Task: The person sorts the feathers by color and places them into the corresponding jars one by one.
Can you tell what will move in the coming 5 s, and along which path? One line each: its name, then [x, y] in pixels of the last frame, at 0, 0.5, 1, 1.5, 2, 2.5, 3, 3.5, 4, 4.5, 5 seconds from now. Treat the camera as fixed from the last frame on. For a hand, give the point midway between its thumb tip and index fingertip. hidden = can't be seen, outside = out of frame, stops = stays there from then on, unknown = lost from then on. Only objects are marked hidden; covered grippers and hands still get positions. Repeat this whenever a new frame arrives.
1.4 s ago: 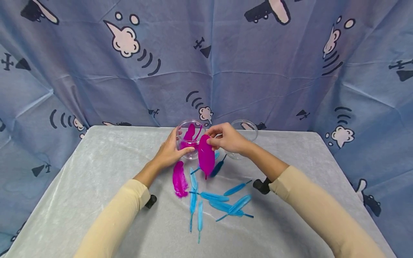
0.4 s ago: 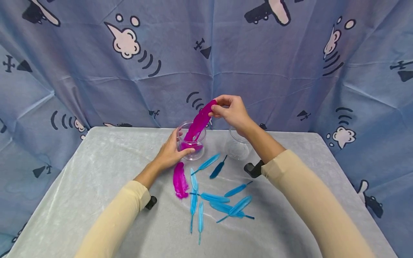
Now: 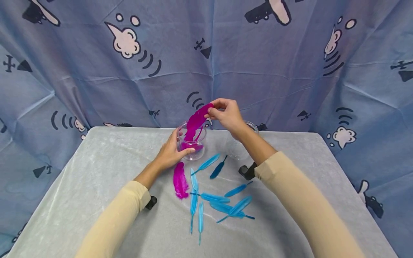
magenta feather: [197, 120] [195, 126] [192, 132] stops
right hand: [215, 108] [212, 117] [205, 124] [205, 125] [206, 129] [203, 149] [199, 161] [194, 165] [191, 169] [189, 171] [193, 172]

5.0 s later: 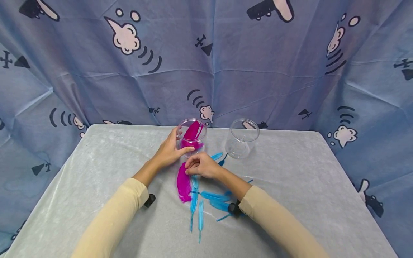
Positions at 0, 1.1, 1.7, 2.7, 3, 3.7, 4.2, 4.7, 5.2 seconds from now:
magenta feather: [184, 182] [188, 170] [191, 146] [195, 119] [194, 120] [192, 127] [191, 132] stops
right hand: [193, 171] [198, 157] [202, 135] [209, 106] [208, 108] [204, 118] [200, 124] [202, 124] [213, 118]

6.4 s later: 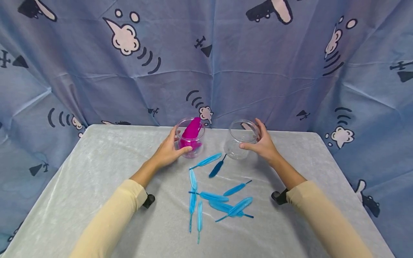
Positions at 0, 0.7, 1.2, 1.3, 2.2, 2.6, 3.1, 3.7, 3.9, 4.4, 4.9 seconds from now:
light blue feather: [208, 161] [208, 161] [208, 161] [208, 161] [208, 161] [208, 160] [211, 165] [213, 156] [216, 154] [219, 141] [228, 127]
left hand: [192, 136] [183, 129] [198, 148] [201, 150] [203, 166] [202, 165] [203, 165] [205, 158] [210, 155] [208, 140] [216, 127]

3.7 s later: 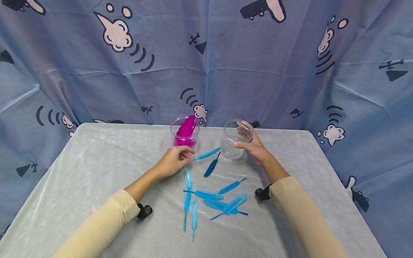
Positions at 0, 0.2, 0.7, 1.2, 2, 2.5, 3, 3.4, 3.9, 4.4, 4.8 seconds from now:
light blue feather: [207, 154] [211, 153] [214, 139] [222, 126] [232, 125] [233, 128] [230, 138] stops
left hand: [200, 157] [204, 153] [202, 139] [210, 126] [225, 124] [230, 123] [232, 125] [225, 132] [215, 155] [198, 165] [197, 166]

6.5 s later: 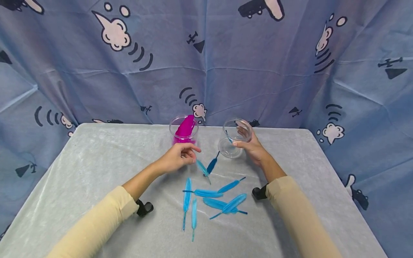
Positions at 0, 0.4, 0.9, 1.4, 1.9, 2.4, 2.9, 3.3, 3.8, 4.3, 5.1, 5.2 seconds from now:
light blue feather: [203, 169] [211, 151] [219, 128] [227, 119] [229, 122] [231, 130] [234, 135] [234, 136] [240, 138] stops
left hand: [205, 156] [211, 139] [217, 119] [223, 111] [228, 114] [235, 121] [239, 128] [240, 131] [233, 150] [210, 174] [200, 189] [200, 189]

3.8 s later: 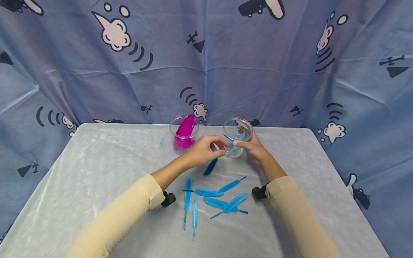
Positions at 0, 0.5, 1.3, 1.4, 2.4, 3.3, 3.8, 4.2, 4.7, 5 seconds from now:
light blue feather: [207, 193] [207, 193] [207, 193] [207, 192] [208, 185] [219, 143] [228, 128] [233, 125] stops
left hand: [233, 150] [210, 174] [200, 189] [200, 189] [201, 183] [210, 146] [221, 133] [228, 129] stops

